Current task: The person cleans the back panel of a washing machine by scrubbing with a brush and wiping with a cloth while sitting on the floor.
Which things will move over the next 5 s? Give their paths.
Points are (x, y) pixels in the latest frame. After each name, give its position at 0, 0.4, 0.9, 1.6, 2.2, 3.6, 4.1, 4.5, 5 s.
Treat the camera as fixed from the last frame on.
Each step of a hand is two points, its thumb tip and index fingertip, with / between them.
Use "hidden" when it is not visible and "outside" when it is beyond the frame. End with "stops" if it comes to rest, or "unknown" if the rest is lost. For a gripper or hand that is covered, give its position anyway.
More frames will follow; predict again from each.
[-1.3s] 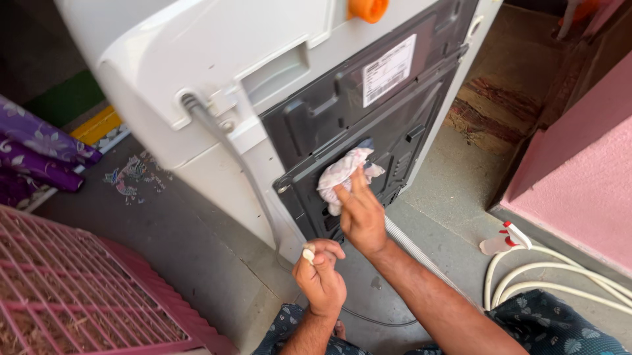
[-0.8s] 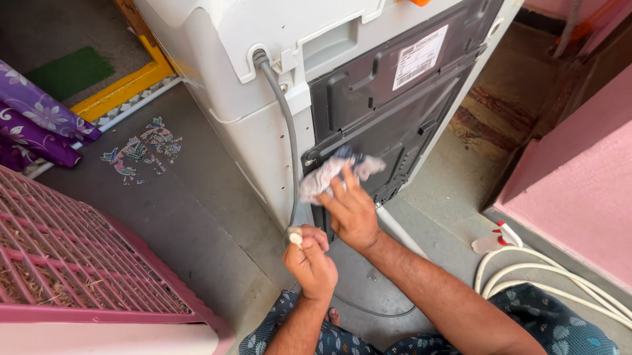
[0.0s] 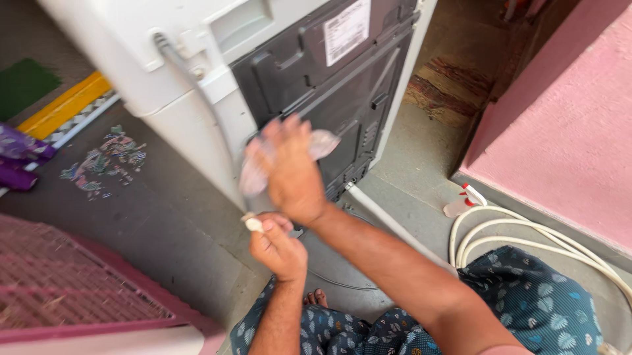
pale pink cloth: (281, 158) (313, 207) (351, 175) (348, 195) (335, 200) (343, 198) (314, 204) (306, 225) (348, 239)
white and orange toothbrush: (255, 226) (277, 215) (324, 212) (330, 209) (331, 183) (329, 185) (307, 205) (281, 218) (336, 216)
left hand: (265, 219)/(281, 225) (290, 208)/(300, 218) (338, 201)/(336, 214) (343, 201)/(345, 216) (345, 178)/(348, 194) (337, 188)/(337, 190) (315, 206)/(315, 204) (302, 220)/(292, 221) (353, 228)/(339, 224)
right hand: (265, 190)/(258, 150) (291, 233)/(281, 216) (361, 177)/(368, 167) (363, 178)/(364, 174) (336, 197)/(340, 191) (333, 200)/(343, 186) (309, 220)/(307, 209) (318, 239)/(312, 213) (370, 219)/(357, 223)

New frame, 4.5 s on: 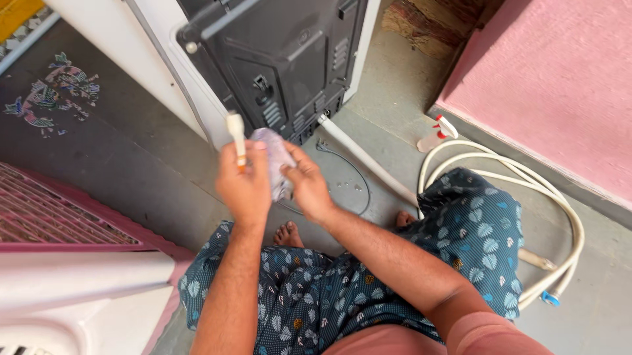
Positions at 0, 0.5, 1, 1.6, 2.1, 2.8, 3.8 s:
pale pink cloth: (274, 160) (321, 177) stops
white and orange toothbrush: (239, 144) (305, 151) (311, 138) (320, 142) (313, 144) (320, 143) (374, 161)
grey corrugated drain hose: (370, 165) (370, 165) (408, 195) (377, 169) (376, 171) (376, 175) (369, 173)
left hand: (260, 146)/(251, 148) (321, 162)/(308, 159) (322, 142)/(316, 140) (332, 146)/(329, 147) (324, 149)/(322, 150) (330, 147)/(328, 149) (353, 190)/(345, 184)
right hand: (283, 169)/(277, 145) (340, 154)/(328, 159) (318, 130)/(328, 116) (319, 124)/(326, 122) (320, 124)/(327, 122) (315, 128)/(325, 127) (369, 177)/(381, 171)

